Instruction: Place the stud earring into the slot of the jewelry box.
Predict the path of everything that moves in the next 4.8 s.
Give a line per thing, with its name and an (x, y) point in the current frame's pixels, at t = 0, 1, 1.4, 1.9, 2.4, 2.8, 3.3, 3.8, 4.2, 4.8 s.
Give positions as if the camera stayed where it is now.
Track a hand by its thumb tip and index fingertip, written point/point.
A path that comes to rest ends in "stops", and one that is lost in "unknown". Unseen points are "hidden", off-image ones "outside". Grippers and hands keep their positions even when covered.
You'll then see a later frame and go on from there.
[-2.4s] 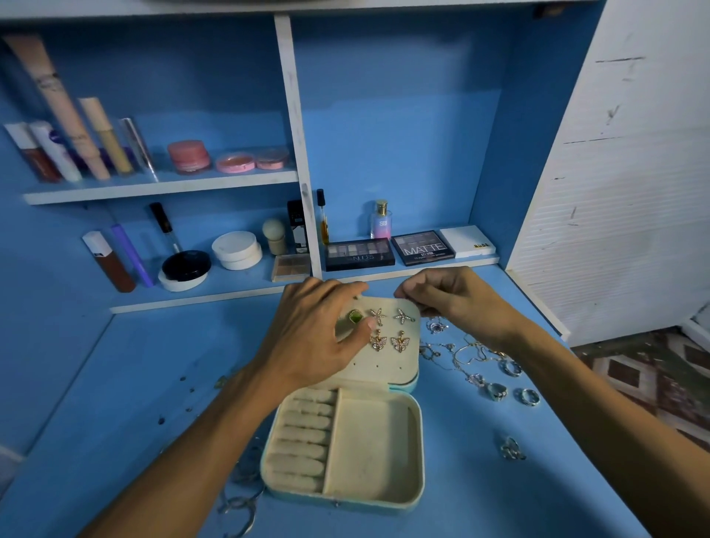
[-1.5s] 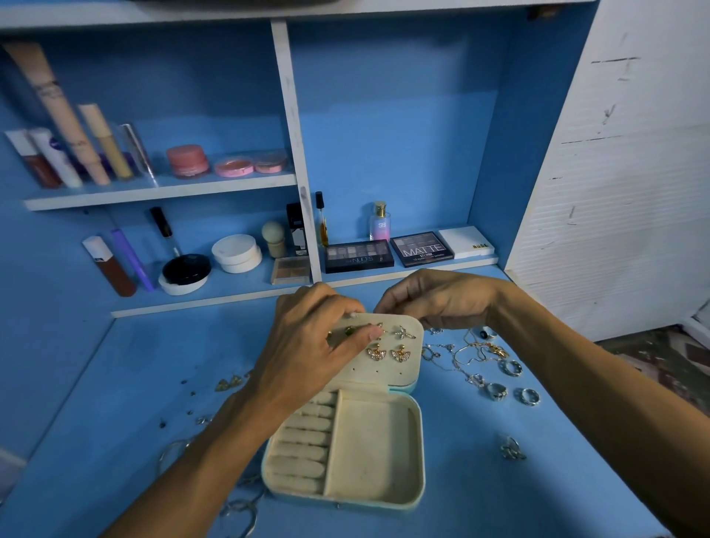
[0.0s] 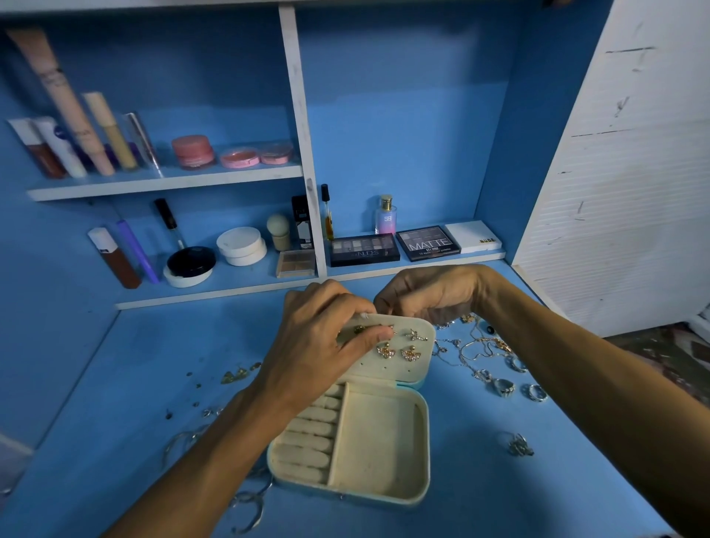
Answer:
cream hinged earring panel of the jewelry box: (384, 348) (384, 346) (386, 347) (385, 351) (386, 353) (383, 346) (364, 342) (351, 376) (355, 375) (362, 388)
left hand: (387, 328)/(369, 314) (400, 326)/(382, 295) (417, 332)/(395, 305) (416, 335)/(392, 314) (416, 336)/(392, 319) (382, 309)/(385, 297) (285, 314)/(303, 295) (265, 357)/(282, 348) (326, 375)/(305, 342) (318, 386)/(292, 371)
right hand: (399, 323)/(374, 333) (424, 310)/(403, 314) (419, 320)/(402, 320) (416, 329)/(403, 331) (416, 330)/(406, 336) (419, 306)/(407, 317) (431, 325)/(422, 323) (430, 391)/(427, 384) (433, 384)/(428, 376) (346, 368)/(340, 364)

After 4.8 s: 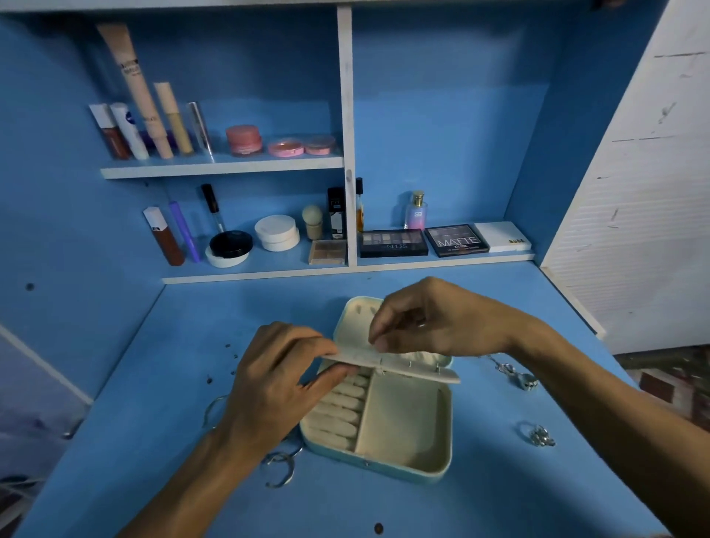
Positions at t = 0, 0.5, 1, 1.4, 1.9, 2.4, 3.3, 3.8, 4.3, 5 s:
cream hinged earring panel of the jewelry box: (393, 365) (389, 369) (390, 372) (390, 375) (390, 379) (389, 381) (388, 341) (397, 321) (396, 329) (389, 328)
left hand: (351, 361)/(329, 345) (349, 357)/(329, 348) (347, 358)/(328, 352) (342, 355)/(326, 354) (338, 358)/(323, 359) (338, 364)/(321, 363) (353, 323)/(336, 313) (362, 280)/(364, 273) (354, 290)/(358, 301) (317, 292)/(325, 288)
right hand: (380, 346)/(374, 342) (362, 348)/(353, 357) (358, 354)/(350, 359) (351, 357)/(350, 363) (343, 361)/(353, 367) (355, 367)/(347, 373) (388, 281)/(380, 292) (434, 270)/(425, 282) (433, 293)/(422, 299) (407, 285)/(396, 290)

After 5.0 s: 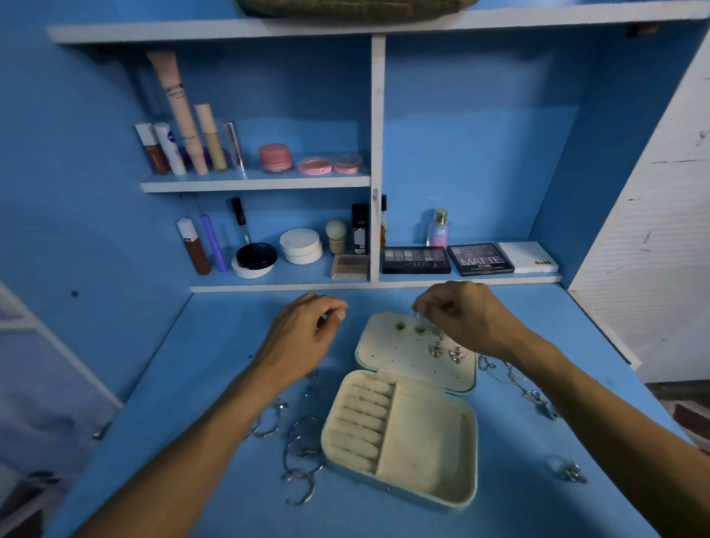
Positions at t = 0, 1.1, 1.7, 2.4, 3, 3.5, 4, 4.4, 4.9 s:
small silver stud earring: hidden (305, 377) (310, 346) (275, 360) (208, 373) (211, 372) (215, 373) (275, 342) (396, 331)
left hand: (337, 311)/(344, 307) (261, 373)/(269, 371) (281, 358)/(288, 351) (268, 362)/(273, 356) (206, 370)/(209, 369) (210, 375)/(210, 373) (216, 375)/(215, 372) (272, 344)/(272, 342) (391, 336)/(396, 336)
right hand: (427, 306)/(415, 311) (310, 368)/(303, 367) (319, 346)/(308, 335) (279, 358)/(285, 339) (271, 356)/(265, 357) (266, 355)/(267, 358) (270, 350)/(273, 355) (315, 327)/(310, 337) (436, 324)/(423, 318)

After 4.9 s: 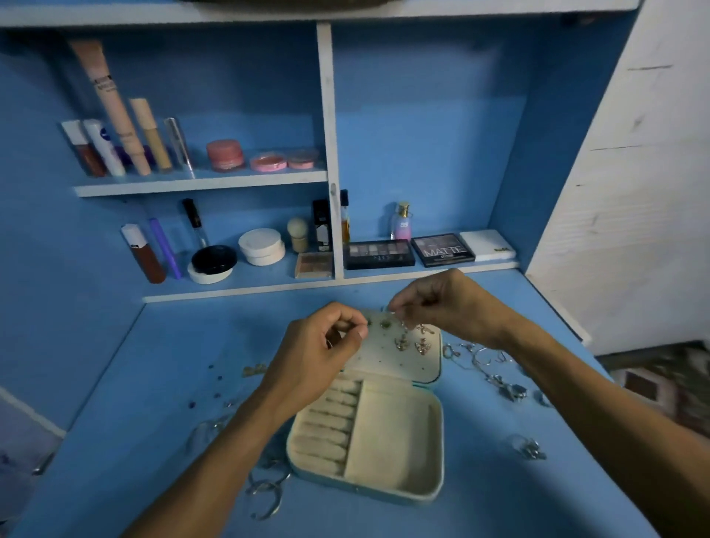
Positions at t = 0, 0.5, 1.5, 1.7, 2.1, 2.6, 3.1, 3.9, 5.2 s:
cream hinged earring panel of the jewelry box: (390, 347) (390, 347) (392, 335) (392, 335) (392, 335) (392, 340) (391, 379) (385, 401) (385, 402)
small silver stud earring: (366, 325) (380, 329) (382, 325) (381, 326) (381, 326) hidden hidden hidden hidden
left hand: (362, 331)/(366, 330) (377, 328)/(383, 327) (376, 325)/(381, 324) (376, 326)/(380, 324) (382, 328)/(381, 328) (377, 331)/(368, 295) (371, 372)/(356, 363) (363, 391)/(347, 389) (366, 390)/(348, 387)
right hand: (406, 315)/(393, 310) (416, 302)/(409, 304) (414, 287)/(406, 286) (415, 287)/(407, 286) (414, 288)/(406, 287) (414, 293)/(405, 294) (396, 343)/(385, 338) (381, 381)/(371, 383) (378, 379)/(370, 389)

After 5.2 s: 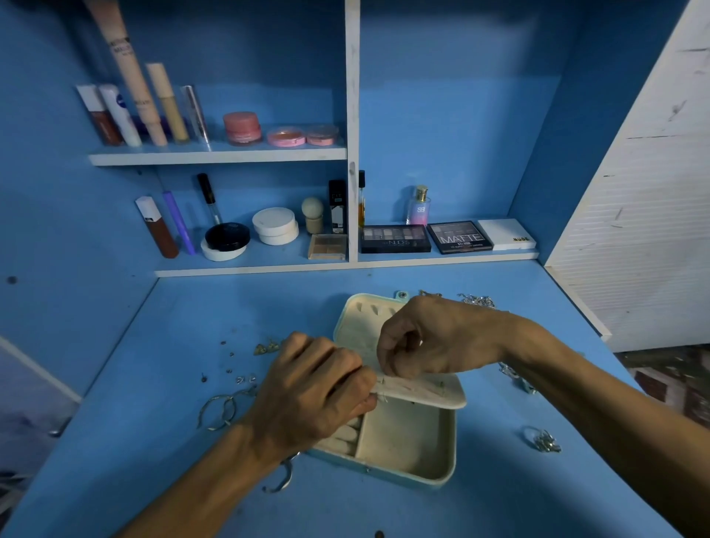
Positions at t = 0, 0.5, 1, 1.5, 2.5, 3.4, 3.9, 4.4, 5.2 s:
cream hinged earring panel of the jewelry box: (399, 387) (398, 388) (398, 394) (399, 390) (401, 321) (396, 326) stops
small silver stud earring: hidden hidden hidden hidden hidden hidden (239, 380) (246, 379) (191, 366)
left hand: (378, 375)/(360, 370) (378, 376)/(359, 372) (382, 382)/(358, 374) (375, 372)/(358, 369) (393, 302)/(388, 264) (293, 306)/(299, 297) (222, 378)/(225, 377) (242, 379)/(246, 372) (189, 369)/(191, 357)
right hand: (390, 364)/(382, 373) (382, 372)/(389, 372) (381, 376)/(381, 374) (385, 372)/(387, 373) (432, 284)/(423, 288) (424, 281)/(408, 286) (322, 312)/(309, 317) (314, 319)/(305, 323) (257, 328)/(243, 334)

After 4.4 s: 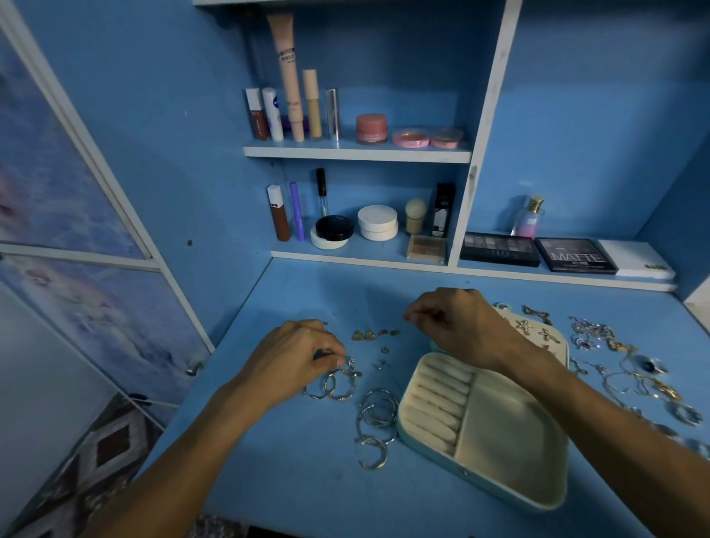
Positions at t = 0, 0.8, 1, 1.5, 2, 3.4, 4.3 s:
small silver stud earring: (346, 359) (303, 338) (309, 329) (313, 325) (317, 329) (450, 321) (483, 318)
left hand: (343, 359)/(347, 354) (301, 340)/(305, 330) (306, 332)/(312, 322) (310, 329)/(313, 318) (314, 334)/(318, 326) (444, 323)/(451, 318) (476, 318)/(483, 317)
right hand: (417, 315)/(407, 318) (360, 315)/(345, 318) (342, 309)/(335, 307) (337, 307)/(339, 306) (343, 302)/(348, 304) (489, 293)/(476, 298) (552, 279)/(535, 285)

